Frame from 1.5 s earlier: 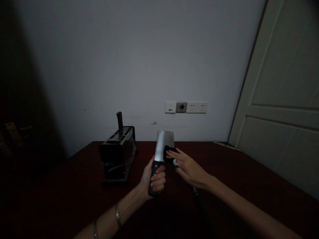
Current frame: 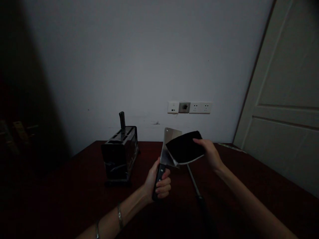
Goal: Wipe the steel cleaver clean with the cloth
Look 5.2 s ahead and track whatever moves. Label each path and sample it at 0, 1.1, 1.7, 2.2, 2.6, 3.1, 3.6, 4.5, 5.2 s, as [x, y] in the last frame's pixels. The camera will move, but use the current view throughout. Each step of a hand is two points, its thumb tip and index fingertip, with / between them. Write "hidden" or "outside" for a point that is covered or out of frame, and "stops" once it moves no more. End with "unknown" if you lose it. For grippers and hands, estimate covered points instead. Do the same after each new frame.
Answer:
steel cleaver with black handle: [166, 155] [168, 156] [165, 148] [169, 148] [170, 148] [170, 149] [165, 150] [168, 154] [170, 154]
black cloth with white tag: [185, 147] [175, 143] [169, 155] [167, 163] [167, 163] [170, 162] [179, 155] [189, 145] [175, 163]
left hand: [161, 159]/[161, 178] [162, 162]/[162, 179] [166, 174]/[162, 177] [168, 177]/[160, 185] [170, 178]/[161, 185] [170, 178]/[163, 185] [170, 174]/[165, 178] [173, 172]/[170, 175] [176, 172]/[172, 179]
right hand: [196, 140]/[194, 145] [177, 146]/[171, 138] [172, 160]/[162, 154] [168, 165]/[163, 162] [168, 166]/[164, 163] [170, 167]/[166, 164] [178, 153]/[173, 152] [187, 137]/[186, 137] [179, 165]/[174, 165]

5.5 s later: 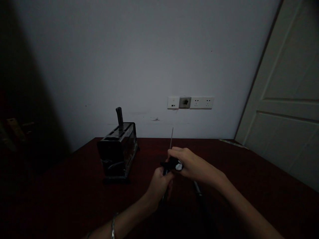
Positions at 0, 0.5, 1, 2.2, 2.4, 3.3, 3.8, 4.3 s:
black cloth with white tag: [172, 165] [181, 155] [190, 146] [175, 158] [173, 160] [180, 159] [181, 159] [177, 160]
left hand: [176, 171]/[172, 179] [177, 170]/[172, 175] [169, 161]/[170, 171] [175, 169]/[170, 170] [176, 169]/[171, 169] [176, 171]/[171, 170] stops
right hand: [178, 164]/[172, 164] [180, 158]/[178, 157] [185, 150]/[187, 147] [177, 162]/[172, 160] [175, 163]/[171, 161] [176, 166]/[175, 164] [177, 166]/[176, 164] [176, 166]/[178, 166]

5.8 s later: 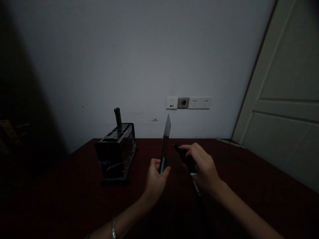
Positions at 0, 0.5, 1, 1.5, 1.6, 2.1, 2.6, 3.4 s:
steel cleaver with black handle: [165, 144] [169, 147] [169, 148] [165, 146] [164, 143] [164, 143] [170, 146] [173, 146]
black cloth with white tag: [187, 160] [175, 176] [175, 176] [180, 176] [183, 168] [186, 160] [199, 153] [180, 159]
left hand: [169, 166]/[162, 164] [171, 171]/[165, 168] [170, 171]/[165, 169] [169, 167]/[163, 166] [169, 165]/[163, 164] [165, 160]/[166, 166] [168, 162]/[160, 159] [168, 164]/[164, 163]
right hand: [185, 159]/[183, 160] [174, 170]/[172, 174] [173, 169]/[172, 173] [177, 170]/[176, 173] [179, 166]/[179, 168] [184, 162]/[185, 161] [195, 151]/[198, 153] [179, 160]/[175, 156]

